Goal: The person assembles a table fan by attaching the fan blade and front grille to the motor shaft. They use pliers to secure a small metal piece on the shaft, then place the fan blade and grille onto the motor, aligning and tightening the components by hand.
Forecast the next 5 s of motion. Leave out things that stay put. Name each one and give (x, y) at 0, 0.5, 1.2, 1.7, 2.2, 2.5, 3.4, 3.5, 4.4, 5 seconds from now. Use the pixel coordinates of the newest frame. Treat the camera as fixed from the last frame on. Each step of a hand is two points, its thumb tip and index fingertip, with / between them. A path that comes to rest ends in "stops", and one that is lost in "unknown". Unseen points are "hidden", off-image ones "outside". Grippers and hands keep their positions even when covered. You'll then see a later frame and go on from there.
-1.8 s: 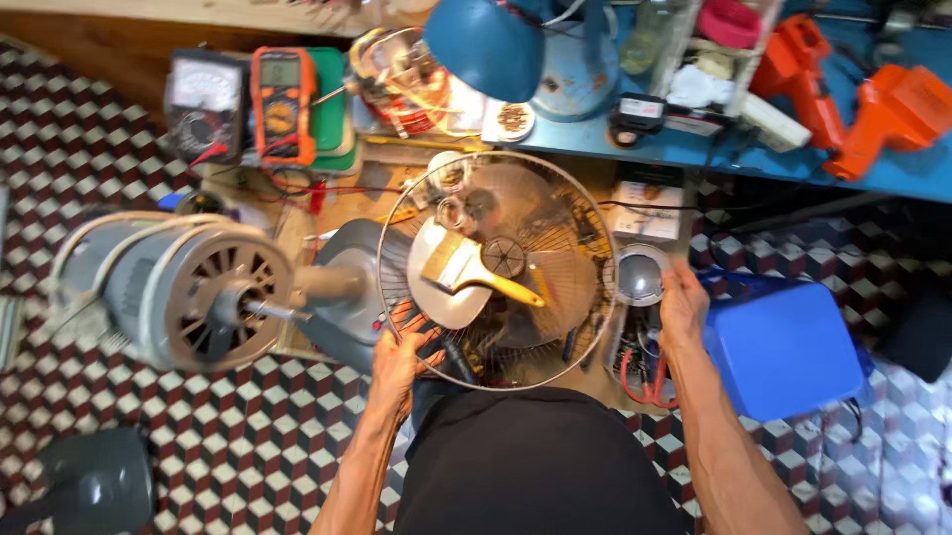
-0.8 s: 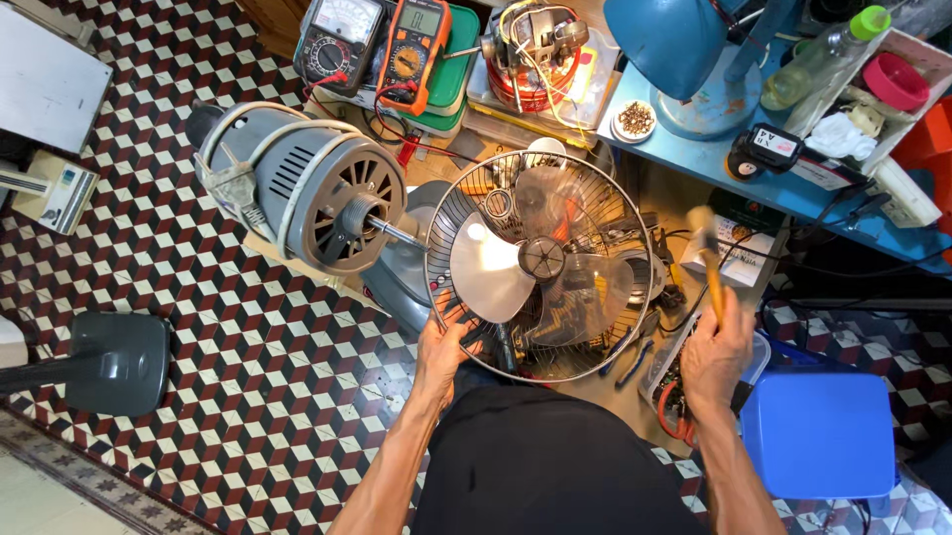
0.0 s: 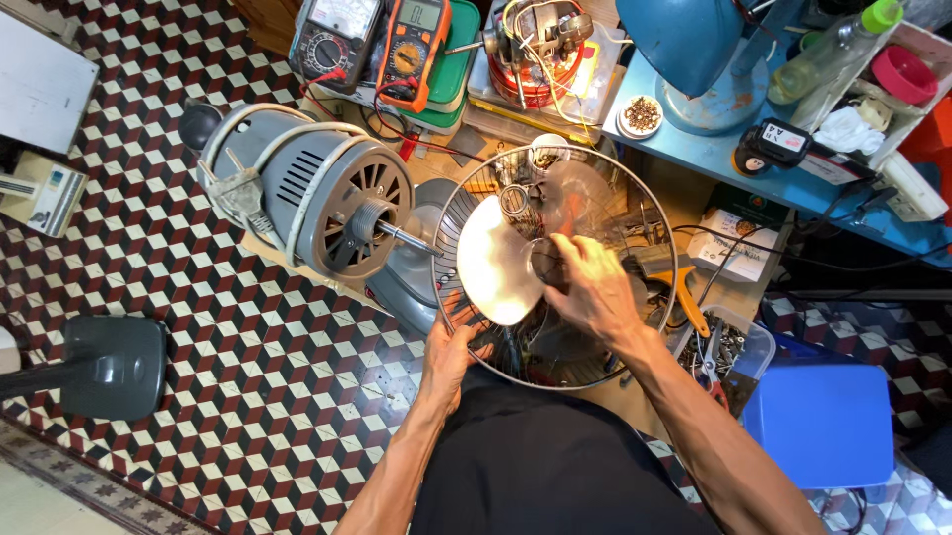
translucent fan blade: (550, 262) (723, 307) (686, 276) stops
black wire fan grille: (550, 267) (524, 257) (532, 264) (530, 270) (515, 269) (511, 276) (635, 284) (632, 281) (621, 288) (605, 290)
thin grey grille rim ring: (555, 267) (532, 254) (543, 268) (541, 272) (520, 268) (512, 274) (649, 285) (647, 282) (637, 289) (623, 290)
grey plastic lock nut: (515, 201) (492, 192) (508, 188) (566, 188) (688, 274) (688, 275) (704, 369) (675, 373) (793, 387) (754, 395)
black blade cap knob: hidden (521, 187) (541, 188) (586, 197) (659, 292) (648, 291) hidden hidden hidden hidden
left hand: (468, 327)/(462, 293) (458, 318)/(444, 285) (449, 316)/(437, 289) (452, 310)/(446, 286) (447, 313)/(442, 299) (440, 327)/(433, 300) (513, 276)/(518, 265) (516, 276)/(524, 268) (502, 267)/(512, 267) (489, 244)/(508, 257)
right hand: (544, 288)/(556, 226) (690, 300)/(741, 288) (543, 232)/(560, 194) (557, 191)/(574, 159) (689, 256)/(682, 251) (679, 259)/(674, 256) (700, 323)/(695, 313) (666, 326)/(672, 308) (808, 328)/(825, 310) (729, 341)/(712, 325)

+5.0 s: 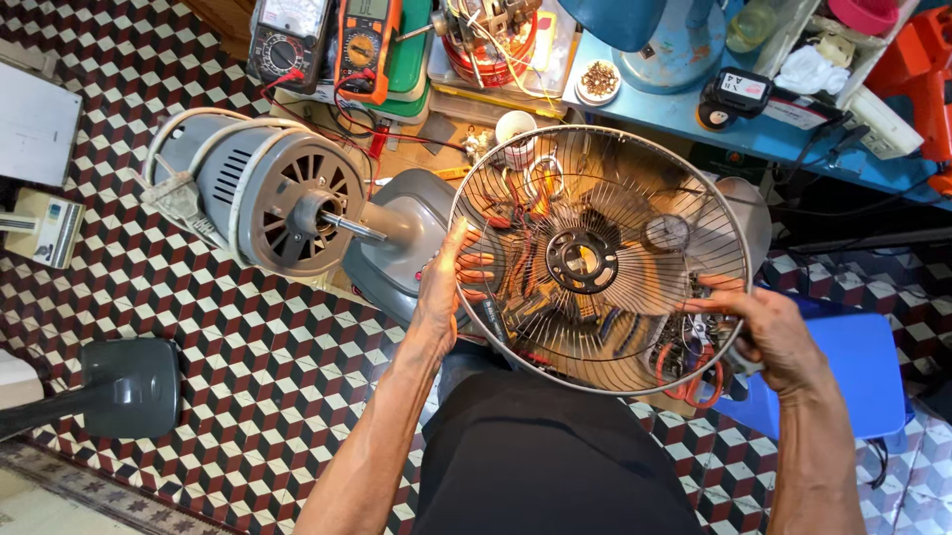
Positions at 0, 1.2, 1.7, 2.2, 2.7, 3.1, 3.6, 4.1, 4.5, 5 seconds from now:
black wire fan grille: (582, 260) (520, 224) (521, 224) (522, 231) (517, 234) (519, 232) (518, 231) (531, 239) (524, 254) (520, 243)
thin grey grille rim ring: (599, 259) (529, 220) (533, 221) (535, 231) (532, 233) (535, 234) (533, 235) (541, 245) (528, 257) (528, 242)
grey plastic lock nut: (742, 351) (621, 364) (643, 362) (646, 363) (635, 362) (633, 359) (634, 357) (637, 362) (660, 359) (597, 260)
left hand: (456, 225)/(482, 237) (419, 216)/(485, 204) (416, 220)/(489, 205) (435, 229)/(490, 210) (442, 237)/(472, 215) (446, 232)/(473, 214) (448, 233)/(474, 214) (399, 236)/(452, 222) (420, 272)/(422, 251) (421, 280)/(422, 260)
right hand: (711, 299)/(696, 285) (616, 308)/(616, 285) (639, 301)/(625, 296) (638, 302)/(625, 294) (625, 305)/(610, 294) (623, 304)/(613, 290) (625, 302)/(611, 289) (632, 308)/(623, 288) (659, 282)/(627, 291) (565, 247)/(574, 213)

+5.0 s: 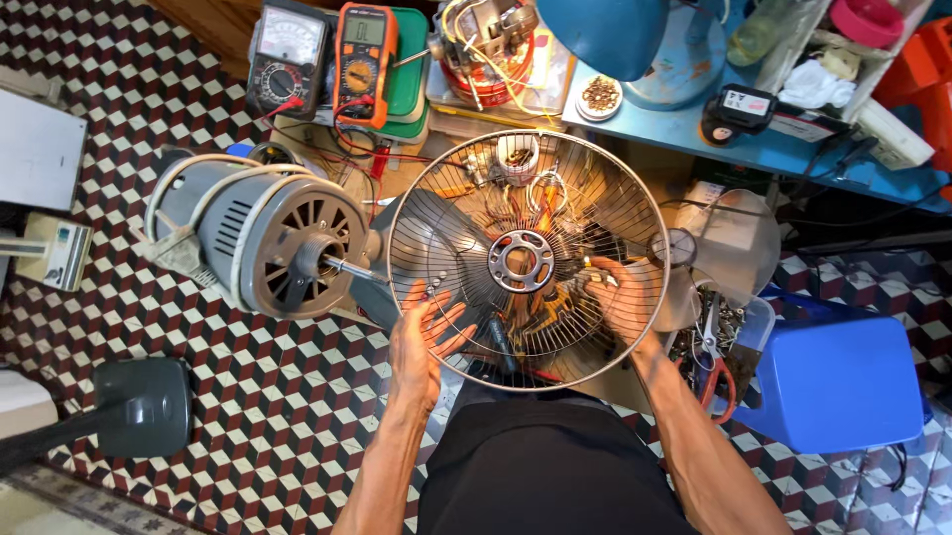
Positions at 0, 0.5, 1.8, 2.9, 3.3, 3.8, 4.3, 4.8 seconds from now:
black wire fan grille: (521, 262) (550, 246) (560, 257) (575, 272) (575, 294) (576, 318) (579, 325) (562, 328)
thin grey grille rim ring: (528, 260) (556, 240) (541, 272) (552, 243) (559, 248) (578, 271) (571, 279) (574, 281)
left hand: (421, 302)/(422, 280) (445, 292)/(449, 270) (427, 248)/(445, 243) (440, 243)/(462, 249) (488, 176)/(486, 165) (508, 181)/(514, 191) (506, 185)/(515, 214) (560, 181)/(543, 190)
right hand: (566, 265)/(574, 229) (504, 267)/(495, 250) (676, 221)/(660, 196) (690, 228)/(679, 204) (710, 219)/(698, 212) (719, 238)/(710, 228) (712, 242)/(702, 233) (698, 233)/(683, 225)

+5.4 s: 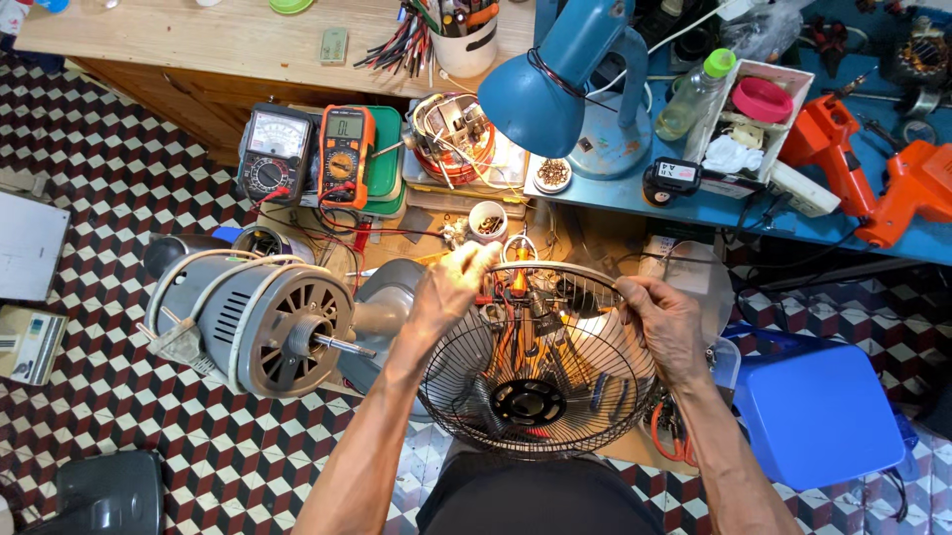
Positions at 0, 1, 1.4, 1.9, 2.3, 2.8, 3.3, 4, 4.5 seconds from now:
black wire fan grille: (530, 392) (480, 511) (474, 522) (462, 406) (345, 280) (328, 277) (304, 280) (296, 268) (283, 269)
thin grey grille rim ring: (538, 354) (550, 351) (464, 410) stops
left hand: (494, 253)/(496, 248) (401, 410)/(401, 454) outside outside/(277, 485) (212, 423)/(201, 379) (214, 423)/(214, 388) (258, 410)/(233, 385) (279, 412)/(253, 392) (253, 408)/(249, 392)
right hand: (626, 286)/(618, 288) (614, 249)/(606, 259) (546, 368)/(540, 403) (619, 281)/(604, 259) (446, 135)/(444, 127) (415, 132)/(412, 125) (351, 127)/(342, 119) (350, 114)/(373, 94) (338, 100)/(357, 89)

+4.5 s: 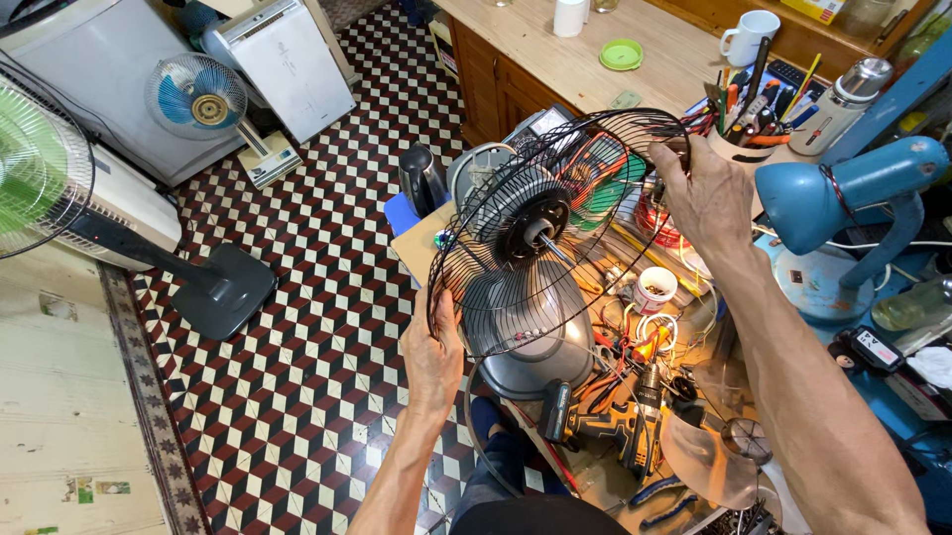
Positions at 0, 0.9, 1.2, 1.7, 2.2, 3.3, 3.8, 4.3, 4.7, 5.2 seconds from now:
black wire fan grille: (533, 227) (534, 229) (534, 227) (523, 231) (514, 252) (511, 260) (524, 249) (530, 231) (527, 217) (525, 212)
grey plastic lock nut: hidden hidden hidden hidden hidden hidden hidden (615, 293) (563, 253) (533, 222)
left hand: (447, 296)/(449, 285) (445, 297)/(441, 281) (445, 297)/(439, 280) (433, 304)/(424, 278) (420, 328)/(412, 302) (420, 339)/(405, 313) (431, 328)/(428, 312) (438, 305)/(434, 290) (438, 292)/(430, 270) (443, 289)/(429, 260)
right hand: (658, 151)/(668, 152) (571, 284)/(581, 256) (536, 279)/(558, 241) (558, 393)/(562, 374) (712, 466)/(707, 451) (620, 388)/(614, 369) (594, 358)/(585, 330) (597, 321)/(636, 269) (551, 275)/(575, 232) (525, 246)/(545, 202)

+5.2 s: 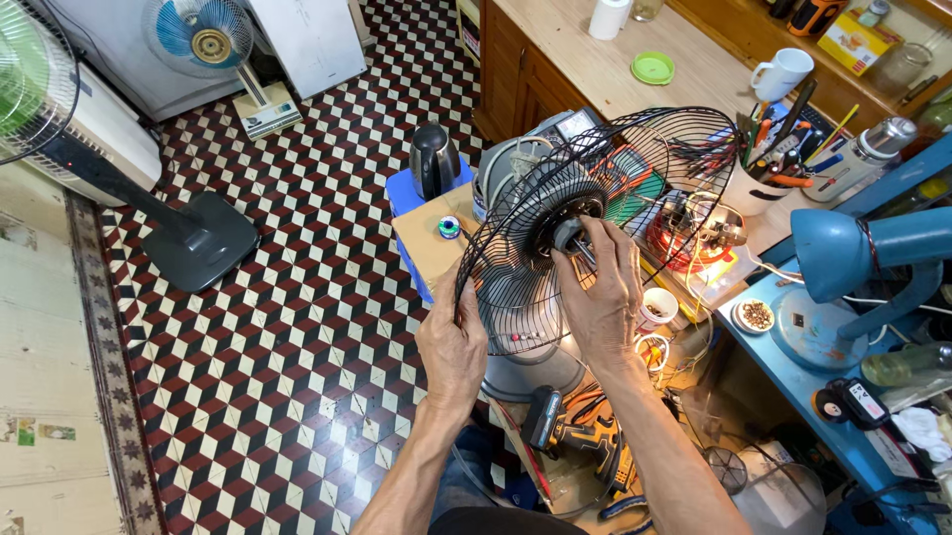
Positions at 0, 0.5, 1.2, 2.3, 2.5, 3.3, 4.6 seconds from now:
right hand: (557, 256)/(588, 217) (559, 259)/(586, 218) (579, 208)/(585, 220) (613, 207)/(593, 226) (600, 228)/(610, 205) (606, 226)/(615, 191) (573, 224)/(592, 234)

